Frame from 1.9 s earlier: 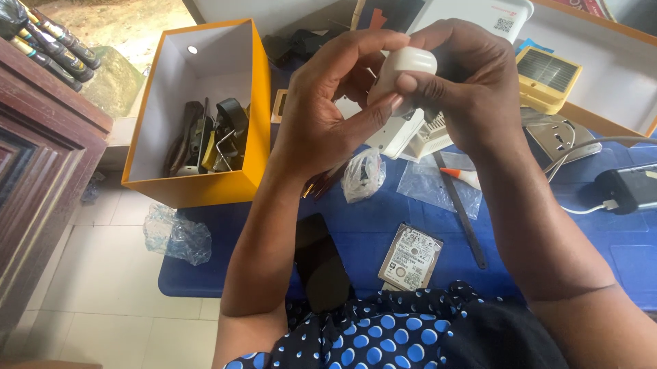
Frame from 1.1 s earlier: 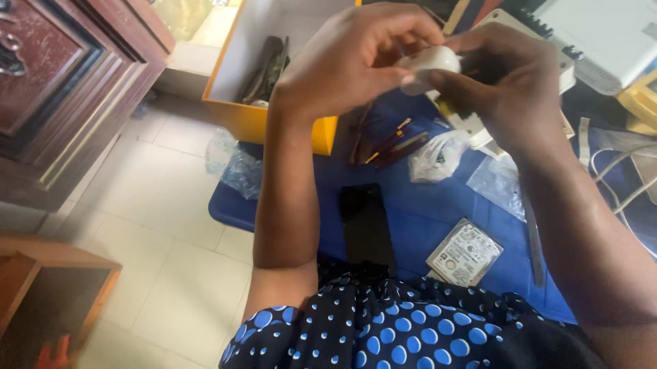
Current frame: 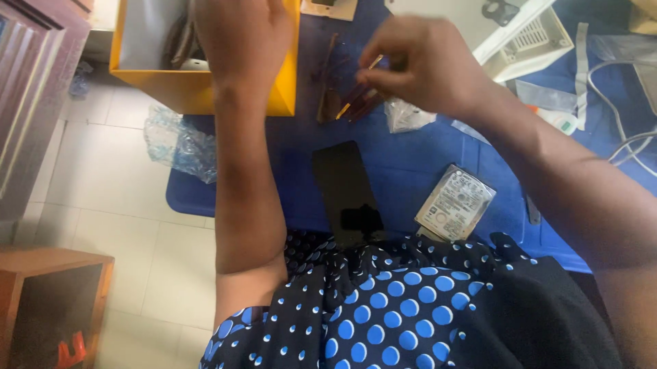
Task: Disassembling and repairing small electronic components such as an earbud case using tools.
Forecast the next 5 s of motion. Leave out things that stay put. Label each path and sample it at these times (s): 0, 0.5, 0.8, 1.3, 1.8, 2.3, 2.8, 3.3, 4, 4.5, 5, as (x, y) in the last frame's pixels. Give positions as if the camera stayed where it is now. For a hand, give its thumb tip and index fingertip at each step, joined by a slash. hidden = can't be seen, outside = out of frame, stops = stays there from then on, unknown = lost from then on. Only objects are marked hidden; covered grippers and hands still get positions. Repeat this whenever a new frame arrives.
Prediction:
white earbud case: (249, 22) (239, 31) stops
yellow and dark patterned cloth: (355, 69) (416, 116) (414, 119) (413, 116) (462, 78) (460, 47) (474, 45) (473, 43) (447, 75) (449, 88) (433, 106)
red tool with metal blade: (368, 103) (400, 70) (396, 65) (394, 76) (429, 28) (452, 46) (461, 50) (452, 33) (439, 5) (424, 10) (428, 14)
left hand: outside/(263, 3) (384, 58)/(385, 53) (381, 88)/(376, 70) (375, 88)/(370, 78) (404, 51)/(401, 47) (430, 63)/(429, 61) (435, 73)/(428, 70) (427, 52)/(426, 48) (413, 30)/(415, 30) (397, 17)/(407, 8) (413, 26)/(424, 21)
right hand: (363, 79)/(369, 64) (417, 132)/(406, 105) (416, 133)/(421, 121) (415, 124)/(423, 114) (457, 82)/(438, 69) (453, 47)/(458, 25) (469, 33)/(471, 32) (511, 4)/(464, 11) (420, 77)/(429, 67) (419, 85)/(437, 84) (415, 86)/(418, 86)

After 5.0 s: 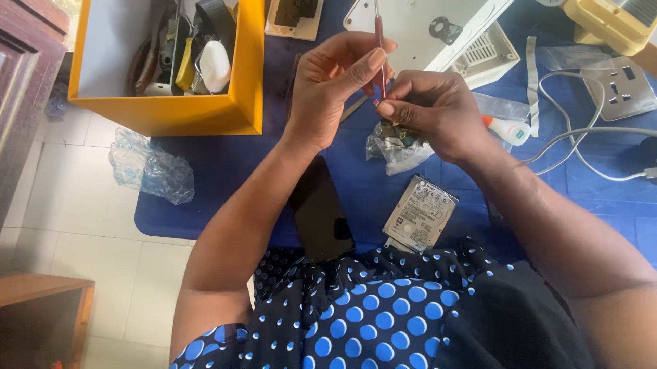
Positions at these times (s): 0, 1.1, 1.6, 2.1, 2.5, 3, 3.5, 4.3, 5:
yellow and dark patterned cloth: (403, 128) (420, 89) (400, 109) hidden hidden hidden hidden (381, 134) (387, 134)
red tool with metal blade: (380, 53) (388, 67) (355, 58) (324, 41) (327, 48) (335, 80) (340, 93) (366, 61) hidden
thin red paintbrush with gold ferrule: hidden hidden hidden hidden hidden hidden (339, 109) (388, 71) (391, 78)
dark red tool with gray band: (354, 108) (354, 108) (354, 108) (323, 128) (325, 143) (339, 152) (348, 146) stops
left hand: (375, 58)/(386, 52) (384, 66)/(394, 47) (359, 48)/(367, 34) (354, 46)/(344, 52) (344, 58)/(334, 57) (338, 81)/(325, 76) (333, 103)/(330, 95) (383, 79)/(383, 81) (349, 105)/(337, 99)
right hand: (385, 110)/(388, 110) (399, 83)/(407, 78) (371, 116)/(375, 104) (364, 141)/(337, 124) (352, 150)/(338, 135) (359, 155)/(352, 139) (358, 155)/(356, 144) (367, 113)/(365, 111) (377, 96)/(371, 115)

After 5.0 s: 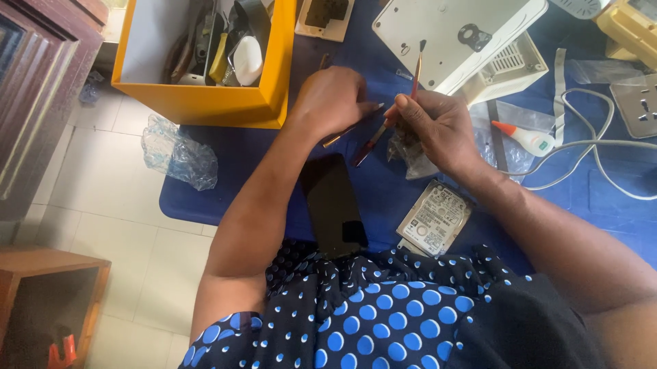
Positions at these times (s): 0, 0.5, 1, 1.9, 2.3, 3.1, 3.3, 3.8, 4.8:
yellow and dark patterned cloth: (407, 138) (404, 138) (406, 138) (413, 132) (407, 123) (420, 112) (417, 119) (420, 122) (423, 132)
thin red paintbrush with gold ferrule: (416, 84) (408, 80) (402, 75) (390, 82) (384, 85) (401, 81) (403, 80) (410, 78) (420, 114)
left hand: (370, 109)/(358, 102) (412, 79)/(411, 83) (399, 63)/(403, 69) (389, 66)/(385, 75) (386, 61)/(377, 73) (412, 79)/(401, 76) (411, 79)/(402, 77) (403, 76)/(404, 78) (422, 119)/(423, 118)
right hand: (400, 101)/(392, 119) (398, 112)/(386, 119) (402, 105)/(394, 127) (408, 107)/(402, 126) (421, 138)/(405, 98) (445, 77)/(398, 74) (420, 93)/(396, 79) (416, 96)/(405, 101) (411, 155)/(420, 147)

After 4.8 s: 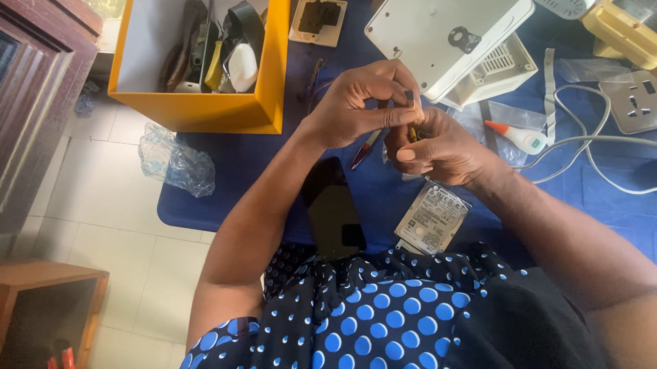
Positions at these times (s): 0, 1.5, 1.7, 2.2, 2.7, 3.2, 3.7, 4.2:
yellow and dark patterned cloth: (415, 133) (406, 126) (405, 128) hidden hidden hidden (416, 85) (433, 81)
thin red paintbrush with gold ferrule: (412, 115) (409, 103) (411, 103) (414, 102) (397, 92) (401, 83) (396, 72) (406, 102)
left hand: (413, 120)/(414, 119) (413, 104)/(409, 108) (414, 109)/(413, 112) (416, 114)/(406, 114) (405, 91)/(393, 95) (395, 86)/(398, 91) (392, 76)/(392, 83) (409, 104)/(413, 106)
right hand: (404, 156)/(412, 148) (392, 129)/(400, 138) (395, 129)/(401, 135) (398, 131)/(403, 137) (390, 125)/(385, 137) (401, 108)/(389, 137) (422, 98)/(420, 55) (440, 75)/(421, 69)

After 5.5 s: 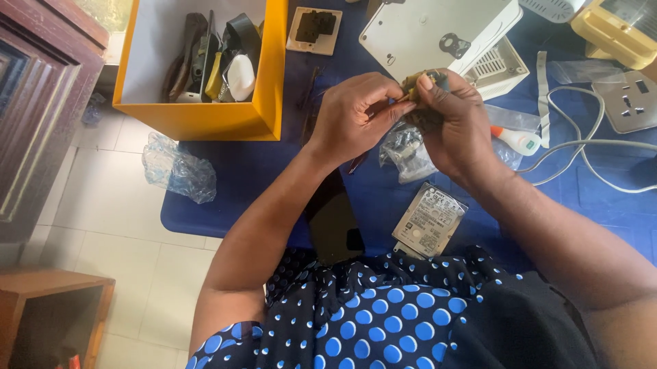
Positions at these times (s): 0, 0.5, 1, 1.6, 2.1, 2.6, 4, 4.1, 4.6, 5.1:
yellow and dark patterned cloth: (424, 94) (416, 108) (410, 111) (389, 18) (249, 37) hidden (473, 95) (470, 96) (444, 114) (430, 122)
red tool with metal blade: (346, 129) (346, 129) (346, 129) (346, 129) (346, 129) (346, 129) hidden hidden (365, 127) (392, 126)
thin red paintbrush with gold ferrule: (398, 101) (392, 98) (383, 60) (326, 20) (212, 19) hidden hidden hidden hidden hidden
left hand: (411, 104)/(401, 101) (403, 100)/(398, 97) (386, 70)/(388, 47) (308, 38)/outside (183, 5)/outside (201, 4)/outside (374, 113)/(372, 104) (373, 113)/(373, 103) (386, 101)/(384, 89) (401, 95)/(402, 86)
right hand: (426, 80)/(418, 84) (425, 83)/(415, 83) (413, 97)/(400, 85) (351, 18)/(354, 6) (239, 38)/(235, 28) (266, 55)/(254, 40) (445, 89)/(449, 88) (442, 91)/(445, 90) (414, 113)/(419, 106) (397, 134)/(402, 120)

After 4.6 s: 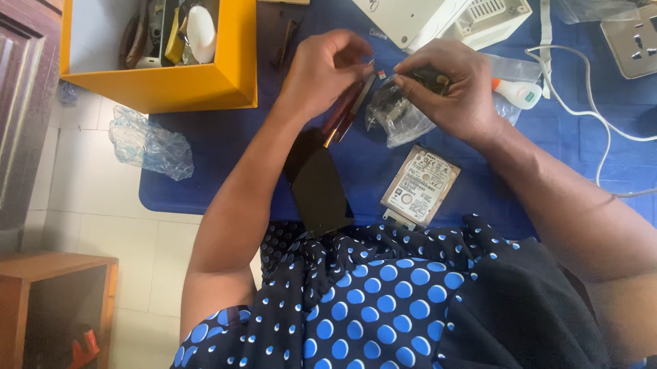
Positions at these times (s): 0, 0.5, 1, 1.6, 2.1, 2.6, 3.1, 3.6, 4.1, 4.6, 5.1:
yellow and dark patterned cloth: (431, 81) (416, 92) (417, 93) (418, 93) (417, 94) (419, 95) (422, 94) (418, 97) (420, 95) (423, 87) (419, 76)
red tool with metal blade: (345, 103) (370, 101) (384, 84) (384, 84) (385, 82) (386, 81) (388, 80) (377, 78) (379, 79) (381, 75) (383, 83)
left hand: (368, 70)/(365, 56) (381, 63)/(381, 52) (370, 45)/(370, 48) (372, 51)/(373, 47) (374, 52)/(381, 51) (375, 54)/(382, 52) (375, 52)/(383, 49) (358, 42)/(366, 45) (358, 48)/(364, 50) (371, 57)/(376, 55) (377, 63)/(378, 64)
right hand: (397, 83)/(403, 73) (380, 108)/(385, 91) (384, 103)/(388, 98) (386, 101)/(391, 97) (385, 102)/(389, 101) (386, 102)/(390, 101) (391, 102)/(391, 101) (392, 109)/(388, 108) (394, 108)/(392, 103) (391, 97)/(396, 91) (413, 77)/(415, 62)

